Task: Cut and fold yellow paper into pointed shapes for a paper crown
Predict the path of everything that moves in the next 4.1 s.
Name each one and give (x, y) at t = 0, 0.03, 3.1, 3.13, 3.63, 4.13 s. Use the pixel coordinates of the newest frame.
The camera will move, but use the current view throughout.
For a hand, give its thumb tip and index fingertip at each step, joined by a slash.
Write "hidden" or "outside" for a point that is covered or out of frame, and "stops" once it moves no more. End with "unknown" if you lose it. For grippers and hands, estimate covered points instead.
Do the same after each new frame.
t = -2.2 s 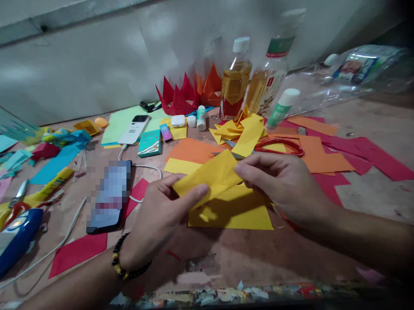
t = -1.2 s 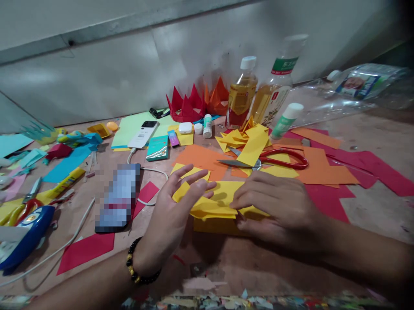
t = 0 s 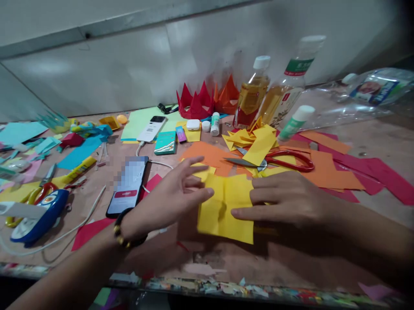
creased yellow paper square: (226, 207) (226, 205) (221, 227) stops
right hand: (249, 218)/(232, 215) (250, 219)/(233, 218) (242, 228)/(260, 240) (242, 228)/(261, 240) (242, 231)/(261, 240) (250, 232)/(254, 236)

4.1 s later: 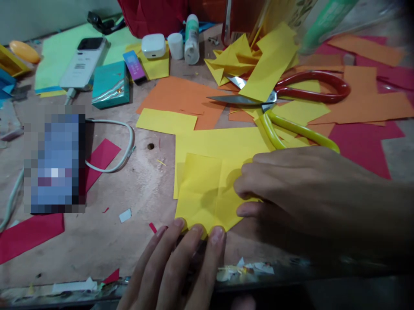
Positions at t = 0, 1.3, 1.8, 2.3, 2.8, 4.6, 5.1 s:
creased yellow paper square: (211, 196) (220, 194) (217, 190) (214, 189) (213, 190) (214, 186) (213, 185)
left hand: (224, 268)/(219, 231) (261, 294)/(240, 231) (241, 293)/(227, 236) (244, 297)/(231, 238) (245, 298)/(228, 236) (236, 307)/(225, 238) (242, 300)/(235, 235)
right hand: (248, 194)/(255, 201) (280, 201)/(241, 200) (276, 217)/(246, 219) (247, 206)/(249, 203) (227, 203)/(233, 197) unknown

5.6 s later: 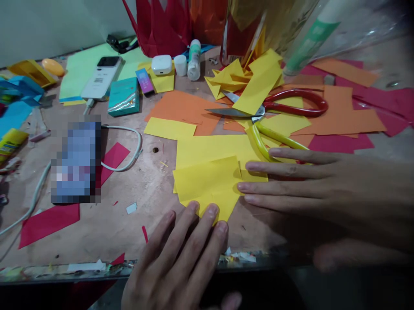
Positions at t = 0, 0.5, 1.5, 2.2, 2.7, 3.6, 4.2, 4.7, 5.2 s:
creased yellow paper square: (210, 186) (226, 200) (220, 193) (218, 192) (225, 191) (223, 198) (229, 207) (229, 202) (226, 201)
left hand: (230, 278)/(224, 225) (237, 280)/(221, 223) (219, 247)/(228, 227) (213, 279)/(230, 232) (236, 285)/(232, 226) (240, 291)/(220, 230) (244, 300)/(224, 225) (209, 275)/(232, 240) (220, 270)/(240, 234)
right hand: (286, 239)/(244, 199) (289, 223)/(251, 210) (237, 205)/(234, 204) (237, 198)/(228, 204) (293, 254)/(241, 234) (266, 226)/(241, 219) (292, 232)/(259, 225) (245, 221)/(253, 211) (230, 209)/(251, 203)

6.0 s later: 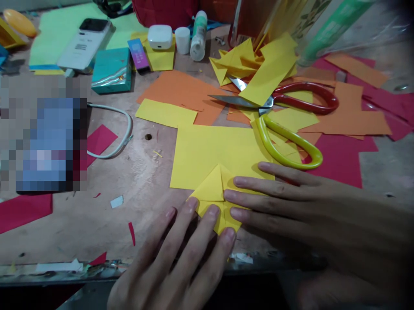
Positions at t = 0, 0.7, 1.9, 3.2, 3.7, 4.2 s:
creased yellow paper square: (221, 199) (221, 200) (221, 198) (220, 197) (222, 189) (224, 180)
left hand: (241, 298)/(237, 230) (208, 284)/(229, 235) (202, 266)/(231, 229) outside/(233, 228) (226, 238)/(225, 201) (223, 187)/(224, 165)
right hand: (289, 309)/(228, 215) (282, 297)/(226, 214) (279, 297)/(226, 215) (285, 247)/(247, 201) (251, 202)/(237, 199) (243, 193)/(240, 189)

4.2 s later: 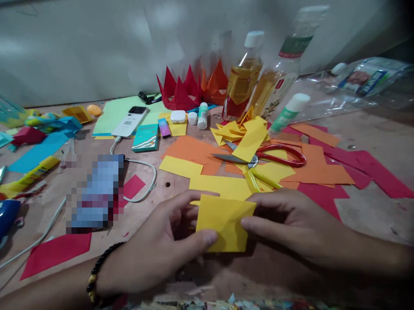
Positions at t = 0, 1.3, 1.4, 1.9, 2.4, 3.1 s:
creased yellow paper square: (224, 224) (227, 231) (232, 241) (235, 249) (226, 244) (230, 234)
left hand: (222, 230)/(223, 212) (216, 236)/(201, 235) (213, 242)/(205, 241) (208, 242)/(209, 252) (216, 242)/(220, 232) (208, 273)/(233, 269)
right hand: (237, 235)/(238, 232) (249, 259)/(254, 235) (253, 264)/(249, 245) (263, 280)/(260, 270) (255, 252)/(245, 246) (255, 263)/(274, 265)

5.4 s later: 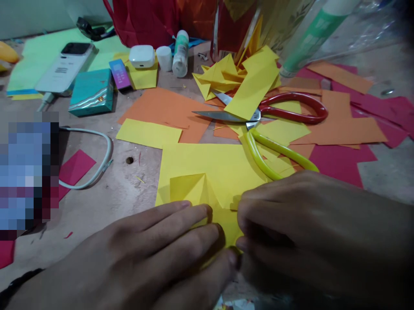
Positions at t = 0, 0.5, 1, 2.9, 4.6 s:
creased yellow paper square: (217, 213) (217, 213) (221, 217) (210, 205) (213, 240)
left hand: (185, 268)/(233, 256) (202, 283)/(235, 260) (199, 276)/(225, 262) (203, 297)/(236, 262) (164, 262)/(206, 210)

